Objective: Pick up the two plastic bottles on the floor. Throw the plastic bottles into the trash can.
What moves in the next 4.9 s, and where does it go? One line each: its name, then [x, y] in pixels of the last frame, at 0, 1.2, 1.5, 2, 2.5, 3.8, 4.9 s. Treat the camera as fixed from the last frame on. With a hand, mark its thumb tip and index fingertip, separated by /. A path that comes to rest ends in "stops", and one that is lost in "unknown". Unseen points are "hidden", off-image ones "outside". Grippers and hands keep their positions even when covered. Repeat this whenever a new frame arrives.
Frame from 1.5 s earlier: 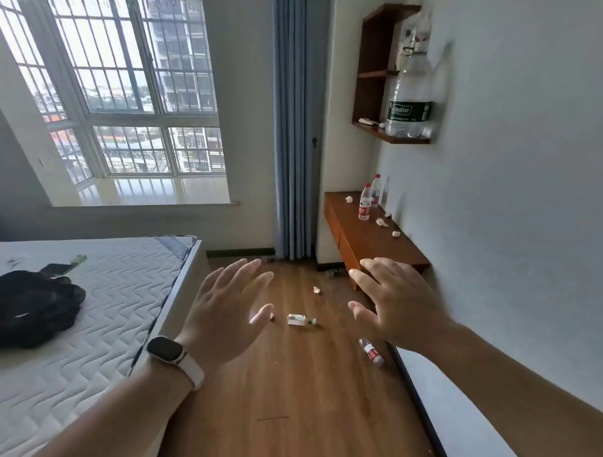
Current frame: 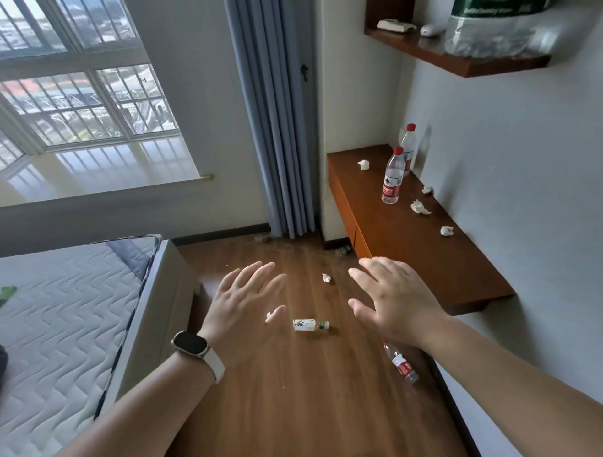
clear plastic bottle with white cap and green neck band: [309, 325] [309, 325] [309, 325] [309, 325] [321, 327] [291, 277] [206, 211]
clear plastic bottle with red cap and red label: [401, 364] [401, 364] [401, 364] [401, 364] [392, 351] [335, 291] [256, 206]
left hand: [280, 308]/[279, 280] [294, 280]/[300, 269] [309, 308]/[312, 297] [320, 329]/[319, 315] [323, 332]/[320, 320] [294, 280]/[287, 271] [212, 210]/[198, 205]
right hand: [355, 300]/[359, 277] [320, 288]/[330, 284] [335, 316]/[343, 310] [359, 340]/[366, 335] [377, 349]/[387, 340] [322, 285]/[333, 272] [245, 206]/[250, 192]

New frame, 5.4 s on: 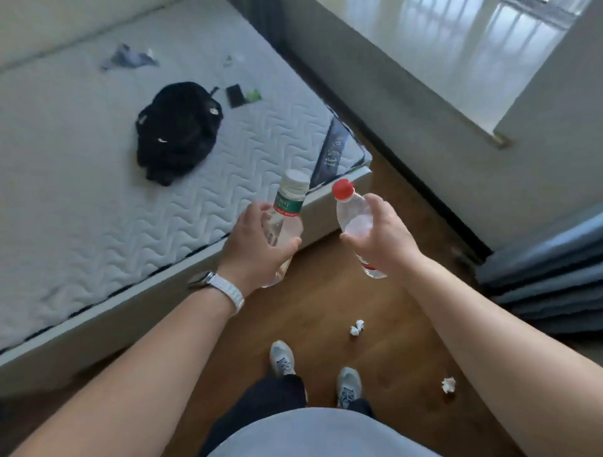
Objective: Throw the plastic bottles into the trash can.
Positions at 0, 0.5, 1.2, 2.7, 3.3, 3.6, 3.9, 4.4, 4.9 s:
clear plastic bottle with white cap and green neck band: [283, 227] [89, 336] outside outside outside outside outside outside outside
clear plastic bottle with red cap and red label: [358, 227] [176, 277] outside outside outside outside outside outside outside
left hand: [298, 239]/[271, 205] [103, 334]/[54, 325] outside outside outside outside outside outside outside
right hand: [345, 231]/[363, 194] [166, 289]/[165, 240] outside outside outside outside outside outside outside

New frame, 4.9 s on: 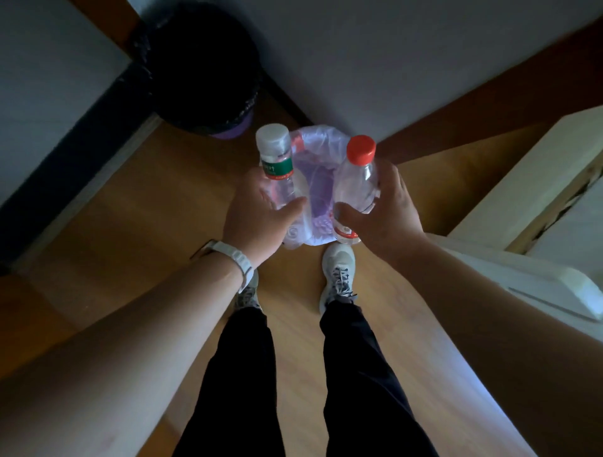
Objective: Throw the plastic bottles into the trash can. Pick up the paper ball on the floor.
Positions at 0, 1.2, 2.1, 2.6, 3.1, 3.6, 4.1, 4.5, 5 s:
clear plastic bottle with white cap and green neck band: [286, 188] [299, 184] [299, 184] [299, 184] hidden hidden hidden hidden hidden
clear plastic bottle with red cap and red label: [353, 190] [321, 189] [321, 189] [321, 189] hidden hidden hidden hidden hidden
left hand: [304, 199]/[279, 180] [256, 142]/[255, 99] unknown
right hand: [340, 207]/[368, 166] [333, 147]/[343, 118] unknown

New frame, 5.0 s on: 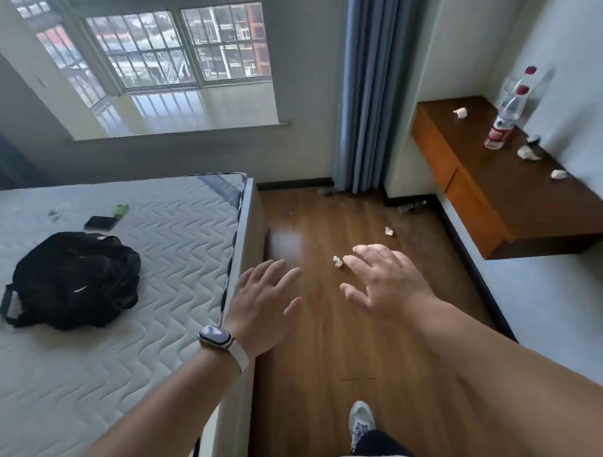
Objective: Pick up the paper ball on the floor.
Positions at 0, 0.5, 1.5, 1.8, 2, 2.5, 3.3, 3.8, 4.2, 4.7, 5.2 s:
elongated crumpled white paper ball: [337, 261] [337, 261] [337, 261] [337, 261] [337, 261] [337, 261] [344, 266] [368, 246] [365, 248] [357, 240] [346, 221]
small crumpled white paper ball: [389, 231] [389, 231] [389, 231] [389, 231] [389, 231] [389, 231] [389, 231] [389, 231] [391, 234] [373, 229] [361, 212]
left hand: [298, 299]/[294, 273] [384, 220]/[379, 203] [341, 168]/[341, 157] [340, 172]/[339, 163] [343, 179]/[341, 172] [351, 228]/[347, 222] [343, 264]/[343, 264] [369, 246]/[367, 243] [368, 248]/[365, 245] [360, 240]/[356, 238] [350, 219]/[347, 219]
right hand: [346, 287]/[353, 268] [430, 217]/[432, 209] [381, 152]/[384, 150] [378, 155]/[381, 153] [378, 162]/[380, 162] [374, 214]/[374, 213] [376, 232]/[372, 227] [389, 238]/[384, 231] [393, 236]/[391, 233] [374, 231]/[372, 229] [362, 214]/[359, 213]

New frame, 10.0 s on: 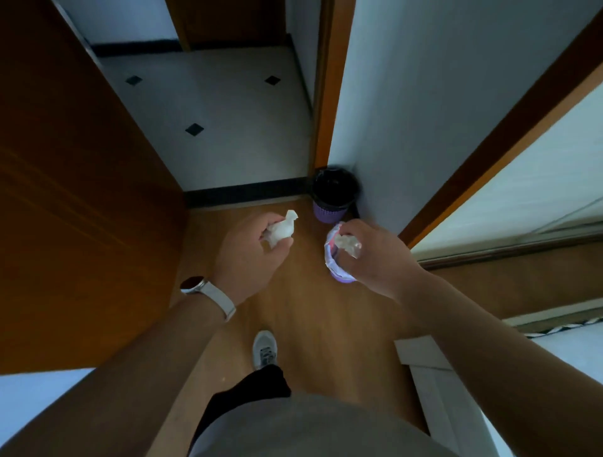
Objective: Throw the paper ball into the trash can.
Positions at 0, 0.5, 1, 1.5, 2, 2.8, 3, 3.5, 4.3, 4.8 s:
elongated crumpled white paper ball: [281, 229] [230, 148] [252, 97] [300, 58] [330, 72] [330, 153] [325, 170] [324, 187] stops
small crumpled white paper ball: [348, 245] [289, 157] [306, 109] [344, 70] [345, 77] [340, 157] [337, 175] [330, 185] stops
left hand: [291, 240]/[285, 220] [232, 153]/[230, 135] [256, 95]/[255, 81] [304, 53]/[304, 45] [328, 65]/[334, 61] [330, 150]/[334, 147] [324, 167]/[328, 165] [321, 181]/[326, 179] [334, 124]/[344, 122] [352, 66]/[366, 68]
right hand: [337, 252]/[337, 235] [288, 165]/[286, 153] [303, 119]/[303, 111] [339, 80]/[342, 74] [341, 87]/[349, 87] [336, 160]/[342, 161] [334, 178]/[340, 178] [330, 192]/[338, 193] [349, 133]/[359, 139] [363, 83]/[378, 90]

